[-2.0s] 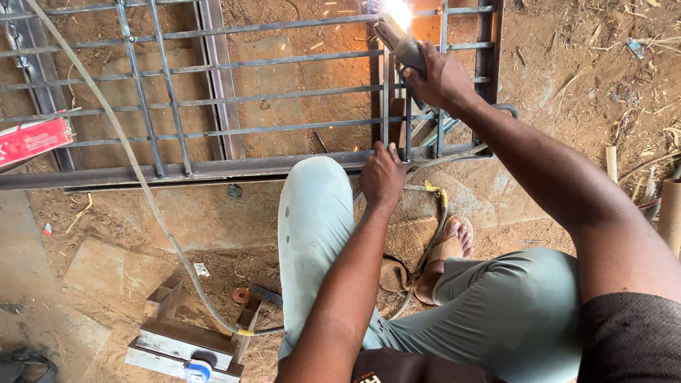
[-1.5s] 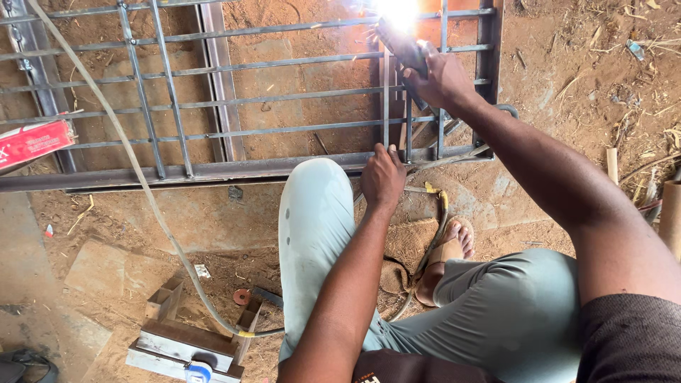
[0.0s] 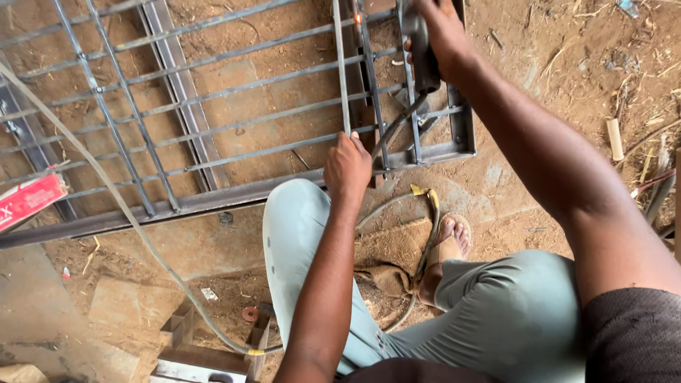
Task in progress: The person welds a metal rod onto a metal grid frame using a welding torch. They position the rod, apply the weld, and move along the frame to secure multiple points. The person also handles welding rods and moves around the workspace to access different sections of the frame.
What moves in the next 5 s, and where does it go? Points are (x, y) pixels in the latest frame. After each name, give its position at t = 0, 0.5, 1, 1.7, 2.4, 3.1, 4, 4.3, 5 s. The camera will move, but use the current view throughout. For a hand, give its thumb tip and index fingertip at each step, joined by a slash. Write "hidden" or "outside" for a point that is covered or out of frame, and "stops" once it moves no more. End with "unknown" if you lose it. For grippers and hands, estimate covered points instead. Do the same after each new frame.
welding electrode holder: (421, 45) (413, 31) (431, 34) (429, 36) (428, 30) (427, 29) outside outside outside
short square steel rod: (342, 66) (340, 64) (340, 64) (340, 63) (339, 61) (342, 55) (335, 77) (329, 34) (331, 35)
left hand: (353, 135)/(350, 145) (351, 131)/(348, 141) (350, 132)/(345, 143) (351, 131)/(342, 139) (351, 130)/(345, 141) (353, 128)/(350, 142) (346, 162)/(345, 170) (340, 94)/(336, 106) (340, 95)/(338, 108)
right hand: outside/(416, 1) (394, 11)/outside (415, 9)/(428, 8) (409, 19)/(425, 5) (407, 13)/(423, 1) (406, 12)/outside outside outside outside

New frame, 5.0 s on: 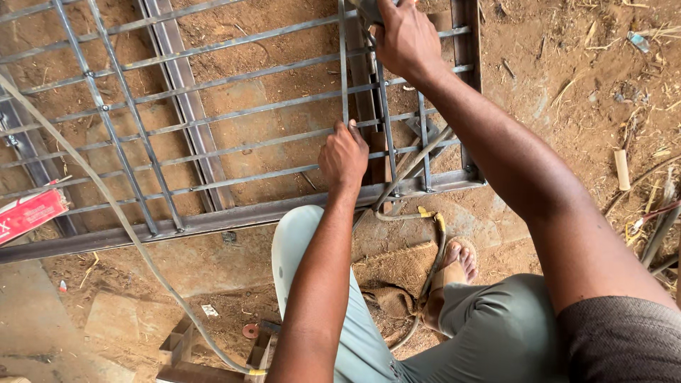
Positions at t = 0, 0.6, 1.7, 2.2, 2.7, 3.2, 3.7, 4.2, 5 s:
welding electrode holder: (370, 10) (367, 13) (361, 1) (362, 0) outside outside outside outside outside
short square steel rod: (344, 64) (345, 65) (344, 59) (343, 57) (343, 58) (342, 48) stops
right hand: (387, 24)/(385, 1) (365, 22)/(377, 22) (368, 21)/outside (365, 22)/(378, 3) (374, 27)/outside (404, 9)/outside (407, 7)/outside stops

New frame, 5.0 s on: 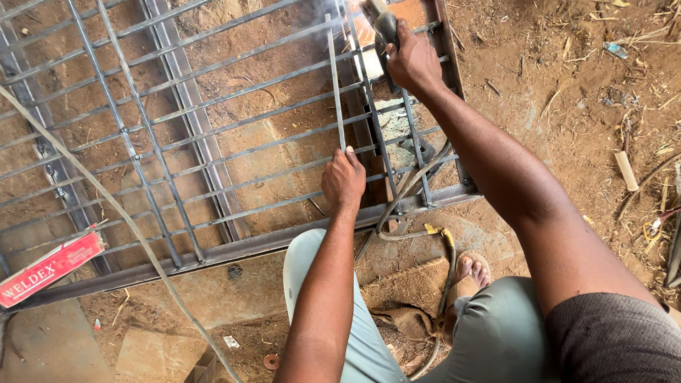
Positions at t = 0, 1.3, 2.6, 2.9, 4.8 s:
welding electrode holder: (385, 28) (555, 82) (653, 142) (680, 199) (246, 331)
short square steel rod: (335, 85) (336, 95) (340, 134) (346, 170) (360, 120)
grey welding cable with yellow tape: (439, 231) (440, 240) (444, 242) (446, 238) (252, 242)
left hand: (348, 150)/(347, 162) (349, 142)/(346, 155) (344, 156)/(339, 160) (354, 199)/(341, 194) unknown
right hand: (392, 44)/(405, 20) (550, 81)/(552, 48) (637, 142)/(663, 121) (652, 231)/outside (216, 381)/(263, 318)

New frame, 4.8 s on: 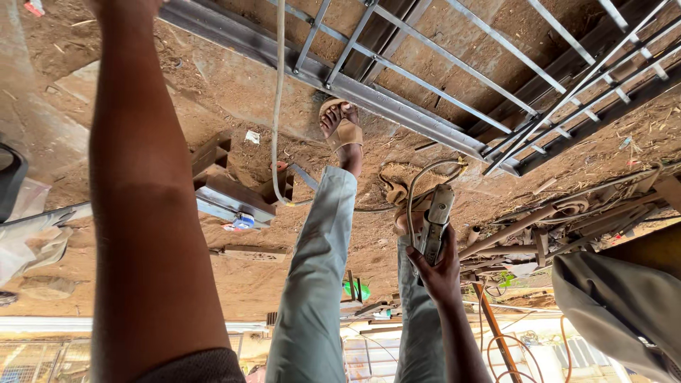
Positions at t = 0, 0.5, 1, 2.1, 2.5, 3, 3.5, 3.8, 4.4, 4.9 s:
welding electrode holder: (434, 229) (450, 206) (567, 216) outside outside outside outside outside outside outside
red Weldex electrode box: hidden hidden (400, 202) (162, 206) stops
right hand: (408, 250)/(436, 219) (448, 251)/(445, 212) (560, 289)/(569, 202) outside outside outside outside outside outside outside

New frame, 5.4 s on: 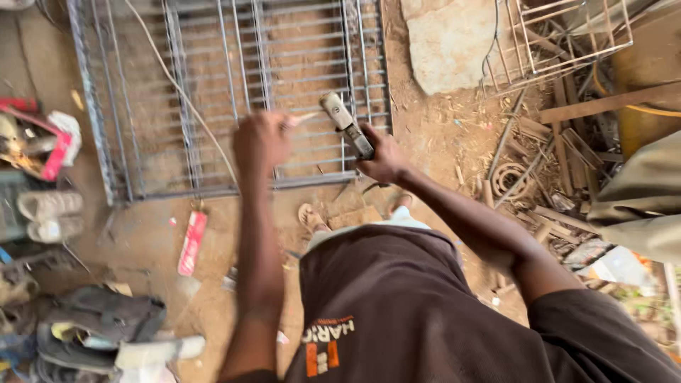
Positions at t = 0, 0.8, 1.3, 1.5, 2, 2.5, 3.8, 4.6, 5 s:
welding electrode holder: (349, 128) (358, 129) (349, 91) (346, 95) (342, 61) (382, 77) (362, 103) (460, 113) (441, 132)
long thin welding electrode: (277, 126) (284, 145) (258, 138) (248, 120) (260, 110) (213, 146) (220, 127) (470, 61) (444, 106)
grey welding cable with yellow tape: hidden (364, 190) (358, 193) (354, 199) (353, 203) (341, 209) (349, 200) (363, 124) (361, 130)
left hand: (296, 121)/(290, 122) (312, 129)/(311, 135) (293, 104)/(288, 109) (282, 94)/(281, 98) (278, 90)/(274, 96) (237, 115)/(234, 125) (287, 90)/(275, 105) (330, 153)/(326, 159) (351, 164)/(345, 168)
right hand: (360, 155)/(360, 123) (368, 161)/(365, 123) (362, 127)/(359, 91) (356, 129)/(348, 93) (355, 106)/(354, 74) (382, 114)/(372, 97) (370, 138)/(358, 107) (457, 112)/(448, 117) (426, 138)/(439, 134)

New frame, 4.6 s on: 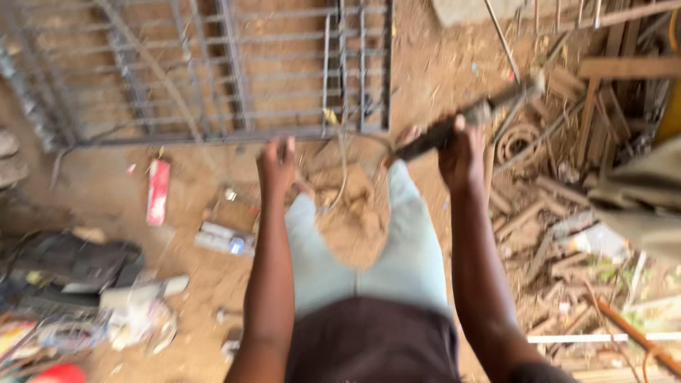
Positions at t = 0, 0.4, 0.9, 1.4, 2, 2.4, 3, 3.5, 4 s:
welding electrode holder: (468, 117) (441, 98) (427, 114) (424, 117) (415, 61) (421, 70) (413, 89) (402, 70) (398, 67)
short square steel rod: (326, 69) (326, 78) (326, 73) (334, 58) (334, 53) (332, 55) (331, 69) stops
long thin welding electrode: (500, 37) (451, 59) (437, 69) (422, 72) (421, 52) (420, 38) (403, 52) (394, 38) (393, 37)
grey welding cable with yellow tape: (332, 117) (340, 83) (335, 92) (342, 98) (358, 70) (350, 72) (343, 77) stops
left hand: (292, 137)/(288, 143) (330, 109)/(324, 112) (326, 110)/(329, 121) (336, 74)/(335, 85) (335, 81)/(331, 88) (332, 92)/(331, 99) (334, 101)/(333, 110) stops
right hand: (464, 118)/(450, 118) (421, 105)/(439, 98) (406, 116)/(432, 107) (402, 123)/(422, 115) (394, 72)/(424, 59) (400, 78)/(423, 72) (393, 100)/(421, 89) (384, 78)/(402, 71) (383, 73)/(401, 67)

